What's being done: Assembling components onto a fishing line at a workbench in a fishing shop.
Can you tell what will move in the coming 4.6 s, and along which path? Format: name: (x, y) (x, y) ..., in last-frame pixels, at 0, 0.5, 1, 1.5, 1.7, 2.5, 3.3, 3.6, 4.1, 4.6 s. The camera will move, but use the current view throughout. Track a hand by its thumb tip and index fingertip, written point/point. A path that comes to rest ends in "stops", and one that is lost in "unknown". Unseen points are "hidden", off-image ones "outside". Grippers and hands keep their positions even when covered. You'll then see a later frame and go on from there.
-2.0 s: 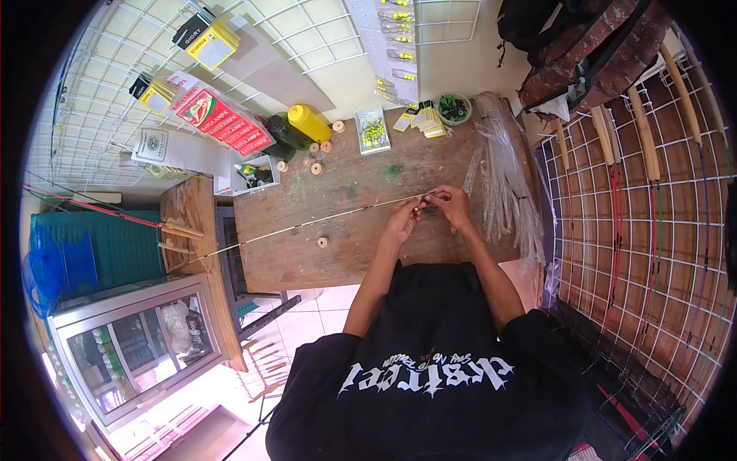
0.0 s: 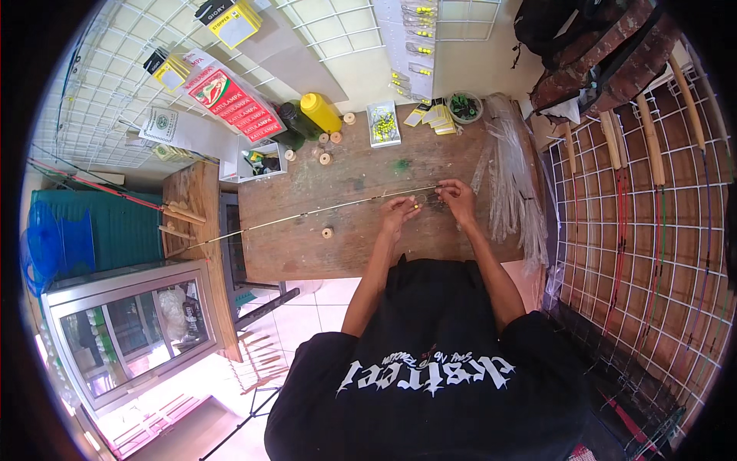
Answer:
left hand: (412, 198)/(411, 199) (398, 200)/(400, 204) (416, 199)/(416, 202) (410, 197)/(409, 199) (406, 196)/(405, 199) (392, 198)/(391, 200) (377, 198)/(376, 200) (377, 198)/(376, 200) (371, 197)/(371, 200) (382, 204)/(382, 206)

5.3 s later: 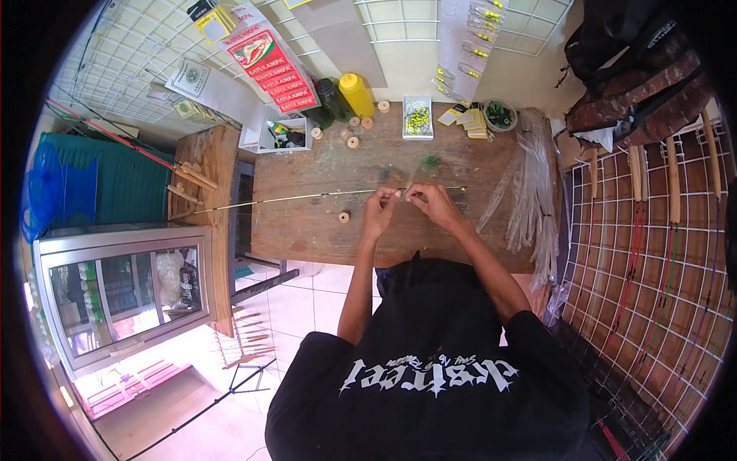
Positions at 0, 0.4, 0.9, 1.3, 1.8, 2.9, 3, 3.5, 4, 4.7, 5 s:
thin yellow-green fishing rod: (324, 195) (325, 193) (323, 198) (321, 207) (315, 207) (307, 213) (306, 213) (307, 214) (311, 211) stops
left hand: (398, 194)/(397, 195) (401, 187)/(400, 180) (403, 193)/(401, 188) (403, 204)/(403, 198) (401, 211)/(400, 203) (396, 218)/(398, 206) (396, 217)/(397, 205) (397, 215)/(399, 203) (396, 207)/(397, 191) (404, 206)/(405, 197) (405, 207)/(406, 198)
right hand: (411, 202)/(410, 198) (422, 190)/(420, 186) (422, 195)/(420, 190) (422, 200)/(420, 194) (417, 213)/(419, 206) (415, 224)/(416, 217) (414, 223)/(415, 217) (413, 221)/(413, 215) (422, 221)/(420, 213) stops

